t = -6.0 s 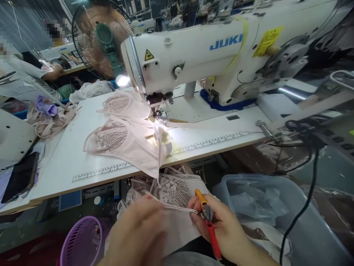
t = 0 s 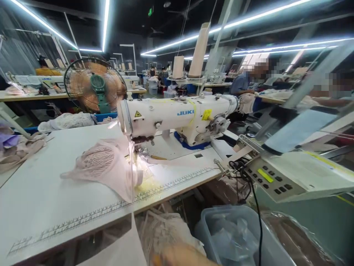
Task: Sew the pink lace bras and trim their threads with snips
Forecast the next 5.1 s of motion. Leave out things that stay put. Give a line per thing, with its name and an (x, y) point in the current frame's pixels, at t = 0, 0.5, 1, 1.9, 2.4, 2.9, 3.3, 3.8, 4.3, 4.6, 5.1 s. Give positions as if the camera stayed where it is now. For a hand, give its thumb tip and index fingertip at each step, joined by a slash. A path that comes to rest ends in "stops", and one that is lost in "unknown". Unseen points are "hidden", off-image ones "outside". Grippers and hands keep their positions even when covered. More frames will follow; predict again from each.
red and orange scissors: hidden hidden (174, 261) outside outside outside outside outside outside outside outside

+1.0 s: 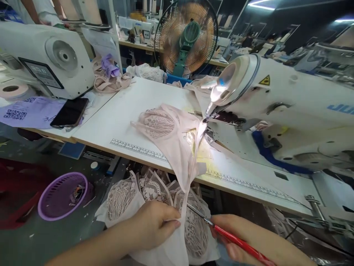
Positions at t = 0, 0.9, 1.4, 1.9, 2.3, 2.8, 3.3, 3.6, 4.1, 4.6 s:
red and orange scissors: (218, 229) (219, 236) (232, 252) (237, 250) (200, 232) (237, 263) outside outside (235, 262) outside
pink lace bra piece: (163, 244) (187, 250) (197, 246) (202, 251) (190, 244) (196, 247) (202, 257) (204, 262) (199, 250) (198, 247)
left hand: (176, 224)/(167, 232) (195, 235)/(197, 233) (201, 232)/(201, 241) (207, 242)/(194, 247) outside (193, 224)/(188, 226) (197, 243)/(209, 236) (212, 255)/(208, 262) (221, 243)/(196, 243) (214, 238)/(195, 236)
right hand: (219, 245)/(224, 245) (194, 241)/(202, 241) (209, 243)/(217, 248) (217, 247)/(220, 248) (213, 254)/(208, 238) (216, 250)/(227, 262) (213, 260)/outside (215, 259)/outside (218, 258)/(222, 265) outside

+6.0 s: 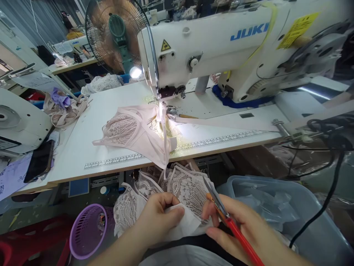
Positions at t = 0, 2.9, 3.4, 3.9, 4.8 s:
red and orange scissors: (227, 218) hidden hidden (201, 184) (190, 199)
pink lace bra piece: (133, 133) (170, 217) (169, 224) (169, 224) (167, 214)
left hand: (186, 209)/(179, 215) (167, 187)/(174, 175) (162, 213)/(149, 225) (167, 201)/(155, 208) (155, 196)/(162, 207)

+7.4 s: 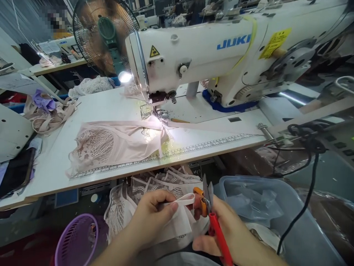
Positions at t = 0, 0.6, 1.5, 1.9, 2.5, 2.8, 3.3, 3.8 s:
red and orange scissors: (211, 214) (219, 202) hidden hidden (222, 217) (220, 208) (174, 164) (155, 158)
pink lace bra piece: (177, 225) (179, 231) (177, 224) (176, 227) (178, 226) (179, 226) (141, 198) (126, 195)
left hand: (178, 205)/(178, 211) (195, 208)/(190, 213) (184, 199)/(182, 203) (185, 200)/(183, 207) (185, 202)/(184, 208) (186, 203)/(190, 208) (135, 167)/(145, 162) (124, 159)/(133, 158)
right hand: (189, 241)/(194, 215) (201, 215)/(204, 210) unknown

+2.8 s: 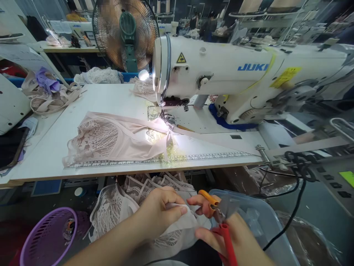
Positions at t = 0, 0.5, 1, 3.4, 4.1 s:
red and orange scissors: (220, 219) (179, 169) (158, 160) (160, 181) (158, 179)
pink lace bra piece: (177, 233) (140, 198) (124, 192) (143, 176) (143, 182)
left hand: (187, 210)/(190, 216) (138, 165)/(148, 162) (127, 155)/(136, 156) (127, 179)/(136, 169) (125, 178)/(135, 168)
right hand: (195, 226)/(203, 216) (171, 171)/(175, 174) (166, 160)/(166, 163) (170, 171)/(159, 170) (171, 169)/(161, 171)

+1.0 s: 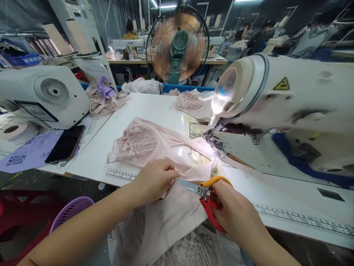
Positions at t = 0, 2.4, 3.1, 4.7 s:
red and orange scissors: (206, 194) (207, 225) (207, 224) outside
pink lace bra piece: (163, 225) (184, 209) (186, 219) outside
left hand: (169, 177)/(177, 180) (164, 204)/(176, 196) (164, 204)/(177, 197) (143, 257)/(150, 234)
right hand: (217, 198)/(220, 205) (223, 216)/(205, 207) (226, 215)/(210, 212) outside/(267, 258)

